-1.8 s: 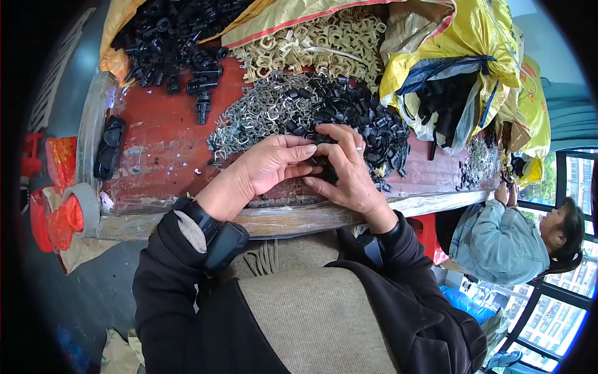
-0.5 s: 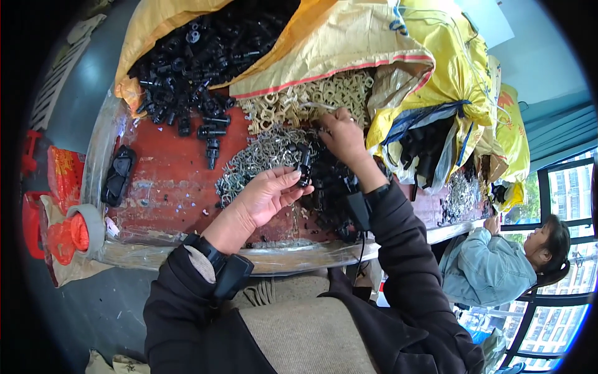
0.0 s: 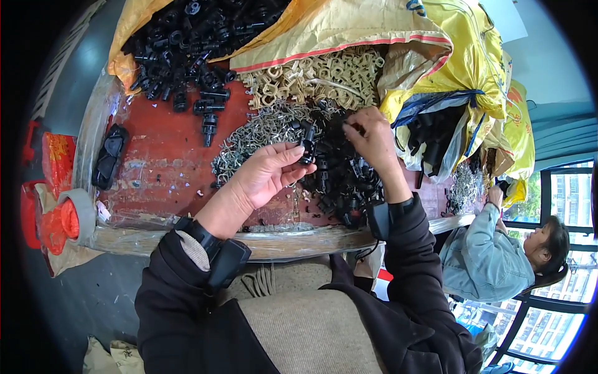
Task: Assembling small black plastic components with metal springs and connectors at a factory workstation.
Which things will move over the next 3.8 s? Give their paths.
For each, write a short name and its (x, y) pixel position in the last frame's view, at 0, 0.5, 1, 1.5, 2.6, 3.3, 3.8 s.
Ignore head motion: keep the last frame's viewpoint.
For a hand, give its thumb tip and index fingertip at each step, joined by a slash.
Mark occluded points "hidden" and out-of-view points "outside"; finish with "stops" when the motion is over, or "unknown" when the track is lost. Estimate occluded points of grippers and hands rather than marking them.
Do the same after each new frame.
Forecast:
right hand: (351, 124)/(354, 117) (336, 135)/(339, 126) (325, 129)/(330, 123) (323, 136)/(325, 125) (343, 139)/(339, 139) (326, 155)/(328, 149) (321, 163)/(322, 156)

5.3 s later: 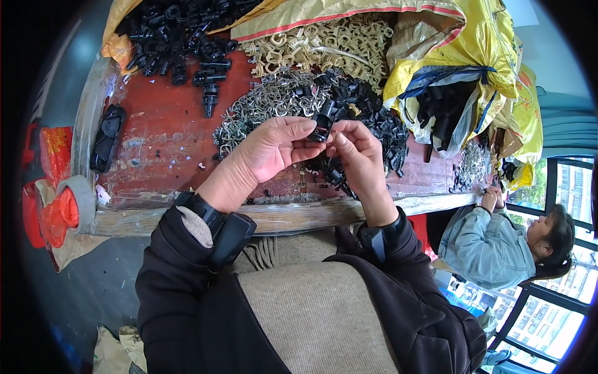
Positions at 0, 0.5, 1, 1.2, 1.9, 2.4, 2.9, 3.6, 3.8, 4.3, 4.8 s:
black plastic valve stem: (323, 122) (319, 121) (324, 131) (324, 131) (327, 135) (327, 127) (323, 117) (317, 108) (321, 112) stops
beige plastic connector: hidden hidden hidden hidden hidden hidden hidden (339, 115) (329, 128) (325, 130) (329, 128)
left hand: (307, 122)/(322, 127) (307, 125)/(312, 122) (309, 132)/(317, 128) (308, 132)/(317, 129) (314, 135)/(321, 135) (310, 131)/(320, 128) (309, 123)/(320, 121) (302, 116)/(311, 112) stops
right hand: (339, 130)/(333, 128) (344, 129)/(337, 133) (332, 138)/(335, 137) (330, 143)/(335, 139) (333, 145)/(336, 145) (339, 116)/(341, 111) (331, 79)/(337, 69) (348, 101)/(345, 117) (330, 112)/(326, 124) (322, 139)/(322, 118) (332, 130)/(329, 126)

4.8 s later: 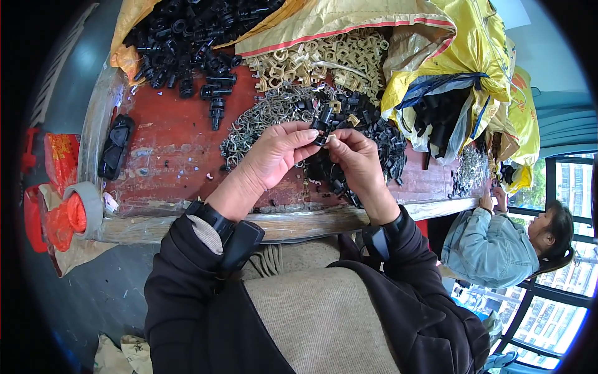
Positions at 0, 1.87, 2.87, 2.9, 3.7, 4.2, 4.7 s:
black plastic valve stem: (322, 125) (320, 130) hidden hidden (320, 143) (321, 149) (323, 152)
small black plastic button: hidden hidden (347, 132) (346, 129) (327, 144) (329, 147) (331, 151)
right hand: (333, 141)/(330, 138) (353, 135)/(355, 128) (359, 138)/(351, 131) (358, 139)/(351, 130) (323, 154)/(327, 135) (318, 161)/(330, 133) (326, 162)/(331, 136)

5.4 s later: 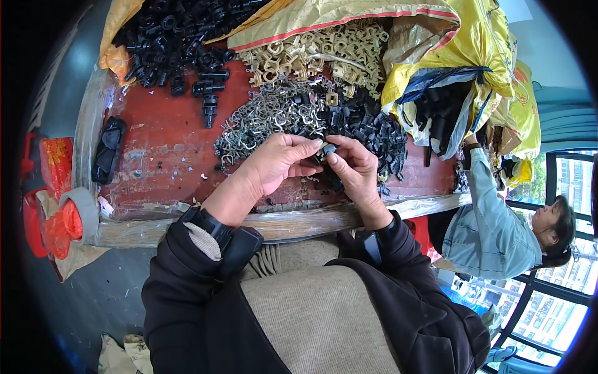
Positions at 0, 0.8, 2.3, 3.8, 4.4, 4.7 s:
black plastic valve stem: (319, 156) (321, 157) (329, 152) (323, 178) (327, 179) (330, 180)
beige plastic connector: hidden (323, 150) (326, 147) hidden hidden (329, 180)
black cylindrical housing: hidden hidden (431, 115) (339, 183) (342, 194) (345, 191)
left hand: (315, 141)/(322, 150) (316, 143)/(323, 148) (325, 148)/(329, 146) (326, 169)/(328, 168) (330, 175)/(332, 168) (332, 164)/(335, 167)
right hand: (328, 157)/(329, 138) (330, 157)/(335, 151) (427, 119)/(437, 117) (349, 155)/(335, 162) (364, 221)/(318, 160) (366, 217)/(323, 160)

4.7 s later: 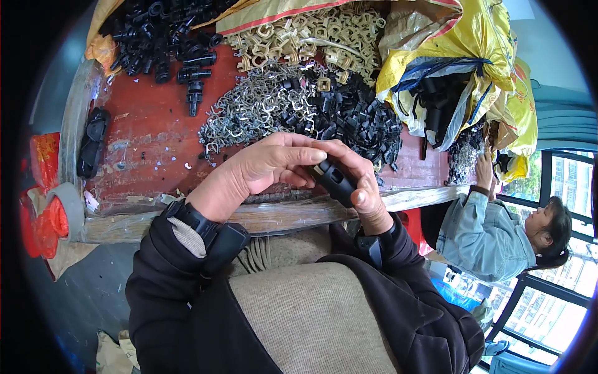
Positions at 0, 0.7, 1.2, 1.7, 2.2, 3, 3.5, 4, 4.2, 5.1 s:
black plastic valve stem: (320, 169) (270, 172) (270, 171) hidden hidden hidden hidden hidden hidden hidden
black cylindrical housing: (336, 181) (289, 185) (288, 182) (288, 185) (290, 183) (294, 173) (291, 178) (307, 175) (379, 196) hidden
left hand: (322, 152)/(326, 155) (278, 94)/(310, 114) (271, 91)/(308, 110) (286, 104)/(323, 117) (291, 106)/(320, 111) (308, 121)/(327, 139) (296, 134)/(318, 137) (308, 112)/(328, 124) (289, 98)/(296, 101) (236, 84)/(225, 73)
right hand: (359, 209)/(313, 148) (310, 205)/(270, 155) (308, 201)/(270, 155) (296, 192)/(274, 163) (304, 181)/(275, 157) (282, 193)/(290, 152) (282, 197)/(279, 156) (297, 195)/(303, 157) (368, 218)/(370, 188) (304, 174)/(302, 169)

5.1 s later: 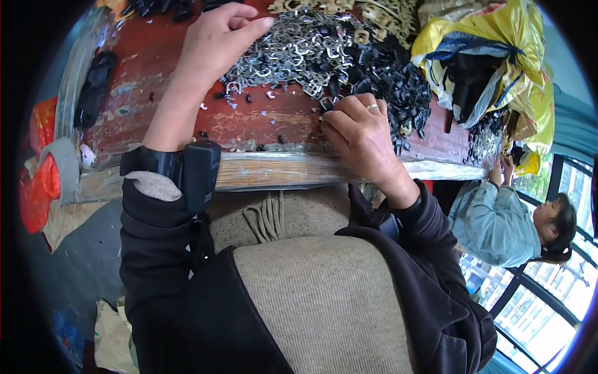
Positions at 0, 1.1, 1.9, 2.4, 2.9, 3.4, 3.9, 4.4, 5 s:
black plastic valve stem: hidden hidden (243, 32) (285, 39) (288, 45) (305, 40) (305, 61) (311, 60) (319, 69)
metal spring clip: (322, 118) (340, 78) (329, 65) (300, 59) (302, 51) (304, 54) hidden hidden hidden
left hand: (267, 22)/(253, 14) (289, 31)/(284, 28) (253, 45)/(248, 20) (276, 18)/(289, 24) (282, 27)/(298, 40) (292, 36)/(305, 49) (303, 55)/(311, 63) (300, 58)/(308, 64) (300, 68)/(310, 73)
right hand: (333, 126)/(332, 120) (348, 84)/(347, 78) (335, 64)/(335, 64) (304, 64)/(308, 64) (303, 53)/(309, 51) (310, 57)/(314, 54) (316, 72)/(317, 67) (316, 69)/(314, 62) (322, 108)/(314, 79)

